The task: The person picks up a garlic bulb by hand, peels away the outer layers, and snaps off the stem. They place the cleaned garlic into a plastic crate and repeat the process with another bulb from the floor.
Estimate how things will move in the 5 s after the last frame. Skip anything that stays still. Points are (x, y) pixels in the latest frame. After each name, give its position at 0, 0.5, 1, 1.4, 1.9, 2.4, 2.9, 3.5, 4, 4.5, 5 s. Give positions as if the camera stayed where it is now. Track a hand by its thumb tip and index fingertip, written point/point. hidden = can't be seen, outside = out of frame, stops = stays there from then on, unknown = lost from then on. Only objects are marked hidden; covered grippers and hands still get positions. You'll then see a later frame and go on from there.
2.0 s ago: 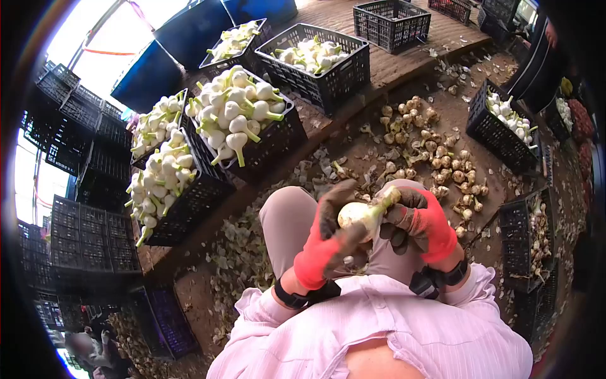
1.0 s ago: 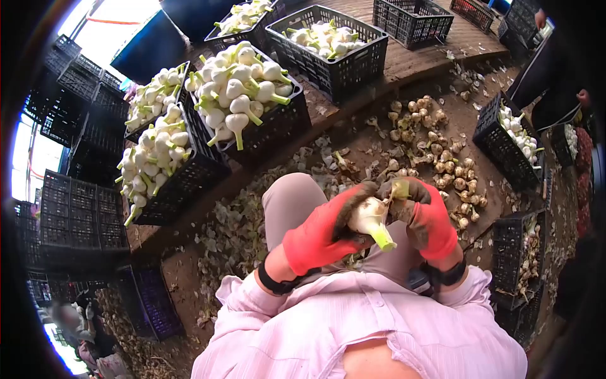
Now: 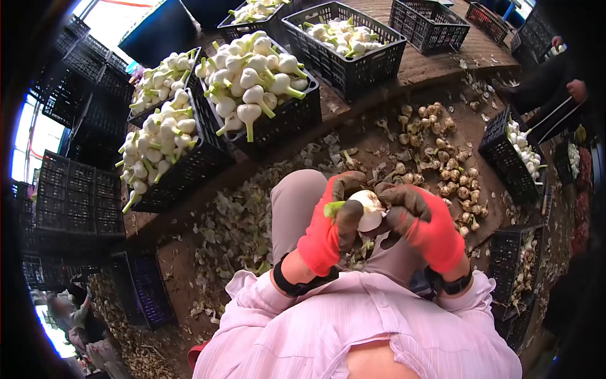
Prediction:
garlic bulb with green stem: (365, 209) (357, 214) (342, 212) (342, 205) (361, 198) (394, 145) (426, 122) (416, 108) (409, 76) hidden hidden
garlic bulb with green stem: hidden hidden hidden hidden hidden hidden hidden hidden hidden (415, 128) (429, 122)
left hand: (355, 206)/(360, 178) (367, 216)/(353, 177) (326, 193)/(337, 177) (327, 196)/(344, 175) (367, 202)/(362, 166) (385, 135)/(388, 117) (426, 113)/(424, 106) (408, 91)/(414, 92) (402, 59)/(409, 69) (404, 92)/(395, 68) (423, 145)/(427, 101)
right hand: (389, 214)/(382, 201) (376, 227)/(377, 199) (367, 217)/(366, 193) (376, 197)/(370, 186) (389, 195)/(383, 182) (432, 151)/(427, 149) (440, 127)/(430, 126) (430, 133)/(430, 127) (417, 153)/(416, 150) (417, 132)/(419, 126) (445, 111)/(435, 116)

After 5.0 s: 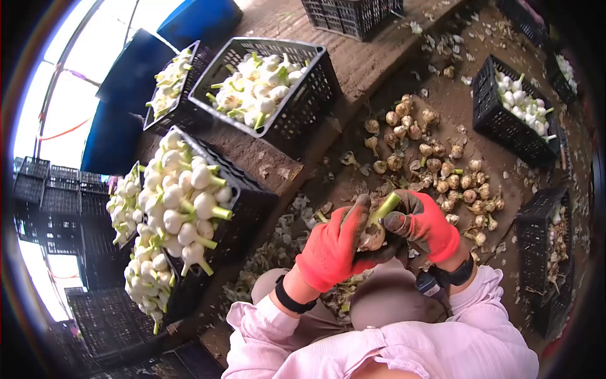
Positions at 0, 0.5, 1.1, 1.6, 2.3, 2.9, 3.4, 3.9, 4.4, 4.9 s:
garlic bulb with green stem: (371, 234) outside outside outside outside outside (260, 346) hidden hidden hidden
garlic bulb with green stem: hidden hidden hidden hidden hidden hidden hidden hidden (381, 182) (347, 374)
left hand: (376, 254)/(361, 198) outside/(325, 364) outside outside/(274, 378) outside outside/(270, 369) (221, 339)/(251, 303) (253, 123)/(275, 123) (388, 210)/(371, 165) outside/(338, 347)
right hand: (391, 217)/(381, 215) outside outside outside outside outside/(311, 372) (394, 319)/(396, 302) (405, 176)/(409, 171) (400, 165)/(387, 170) (375, 378)/(363, 355)

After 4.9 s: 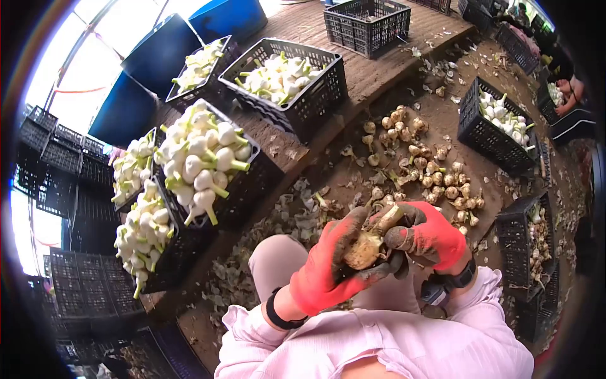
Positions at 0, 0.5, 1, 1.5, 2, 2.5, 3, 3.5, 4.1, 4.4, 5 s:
garlic bulb with green stem: (364, 249) (306, 303) (265, 303) (280, 314) (273, 312) (283, 299) (327, 197) hidden hidden hidden hidden
garlic bulb with green stem: hidden hidden hidden hidden hidden hidden hidden hidden (399, 144) (380, 163) (328, 286)
left hand: (372, 277)/(356, 211) (307, 317)/(307, 263) (232, 289)/(280, 276) (258, 310)/(270, 280) (250, 308)/(271, 280) (257, 282)/(276, 255) (302, 177)/(323, 168) (298, 73)/(294, 72) (399, 158)/(392, 124) (388, 190)/(372, 142) (343, 294)/(329, 258)
right hand: (392, 233)/(375, 230) (341, 317)/(333, 295) (338, 284)/(329, 269) (297, 311)/(290, 299) (294, 305)/(286, 285) (308, 288)/(305, 273) (398, 241)/(381, 232) (419, 184)/(422, 177) (421, 141)/(412, 143) (400, 151)/(392, 158) (363, 290)/(356, 271)

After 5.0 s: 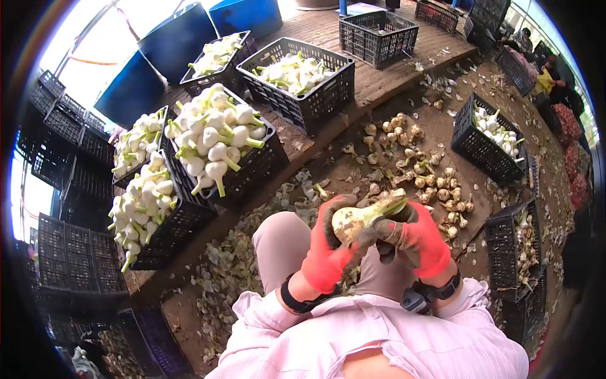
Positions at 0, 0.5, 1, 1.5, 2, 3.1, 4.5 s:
garlic bulb with green stem: (351, 226) (328, 255) (308, 248) (310, 264) (304, 260) (338, 132) hidden
left hand: (364, 234)/(350, 203) (339, 272)/(330, 227) (289, 243)/(306, 217) (304, 270)/(305, 218) (274, 244)/(309, 228) (322, 119)/(334, 113) (385, 182)/(387, 171)
right hand: (386, 220)/(375, 214) (359, 266)/(357, 251) (353, 259)/(343, 244) (328, 261)/(322, 247) (345, 239)/(338, 221) (383, 194)/(380, 190) (402, 190)/(398, 178)

